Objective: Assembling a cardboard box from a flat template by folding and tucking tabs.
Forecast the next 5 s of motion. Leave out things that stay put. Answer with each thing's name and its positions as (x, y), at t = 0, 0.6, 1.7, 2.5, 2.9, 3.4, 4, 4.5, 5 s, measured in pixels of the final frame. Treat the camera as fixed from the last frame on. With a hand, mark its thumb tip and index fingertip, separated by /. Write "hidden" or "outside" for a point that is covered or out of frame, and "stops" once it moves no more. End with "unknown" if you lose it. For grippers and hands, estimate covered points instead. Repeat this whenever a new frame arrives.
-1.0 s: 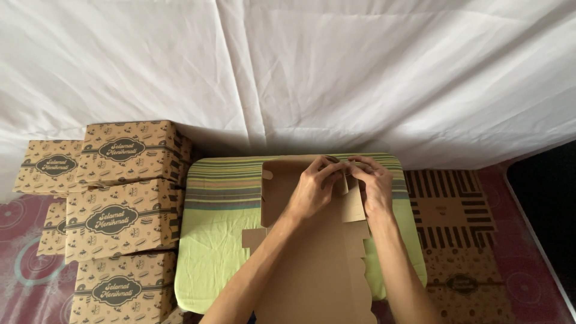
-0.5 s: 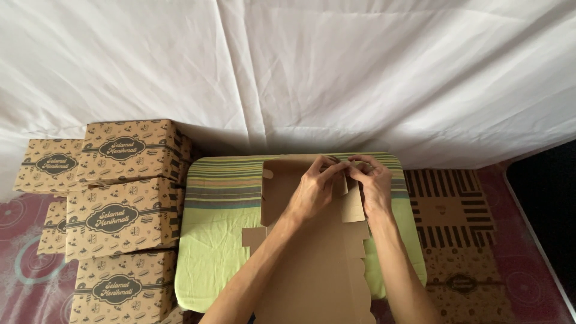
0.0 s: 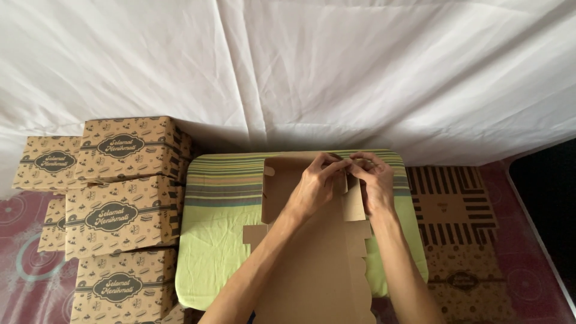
left hand: (335, 170)/(351, 163) (340, 168)/(349, 162) (337, 170)/(319, 125) (337, 173)/(334, 133) (339, 176)/(336, 136) (330, 171)/(332, 136) (252, 255)/(236, 223) (258, 276)/(286, 239) (253, 307)/(278, 284)
right hand: (350, 164)/(354, 156) (348, 167)/(354, 158) (344, 168)/(353, 171) (342, 165)/(352, 173) (351, 168)/(360, 172) (345, 174)/(353, 181) (369, 245)/(368, 226) (349, 266)/(333, 250) (369, 285)/(341, 266)

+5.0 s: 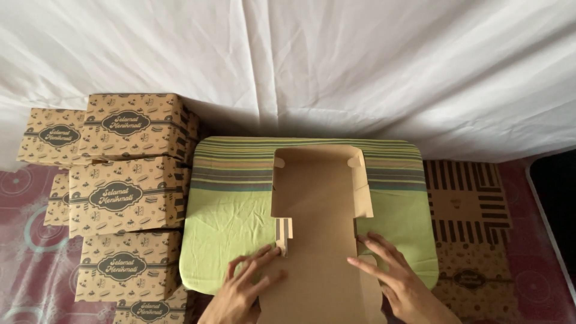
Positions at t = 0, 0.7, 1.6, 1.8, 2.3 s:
brown cardboard box template: (319, 223) (323, 200) (319, 162) (323, 166) (352, 197)
left hand: (257, 296)/(285, 275) (273, 224)/(281, 205) (300, 194)/(261, 163) (304, 215)/(294, 194) (303, 211)/(283, 183)
right hand: (379, 282)/(351, 261) (371, 218)/(369, 199) (316, 214)/(322, 206) (311, 218)/(312, 211) (303, 204)/(298, 201)

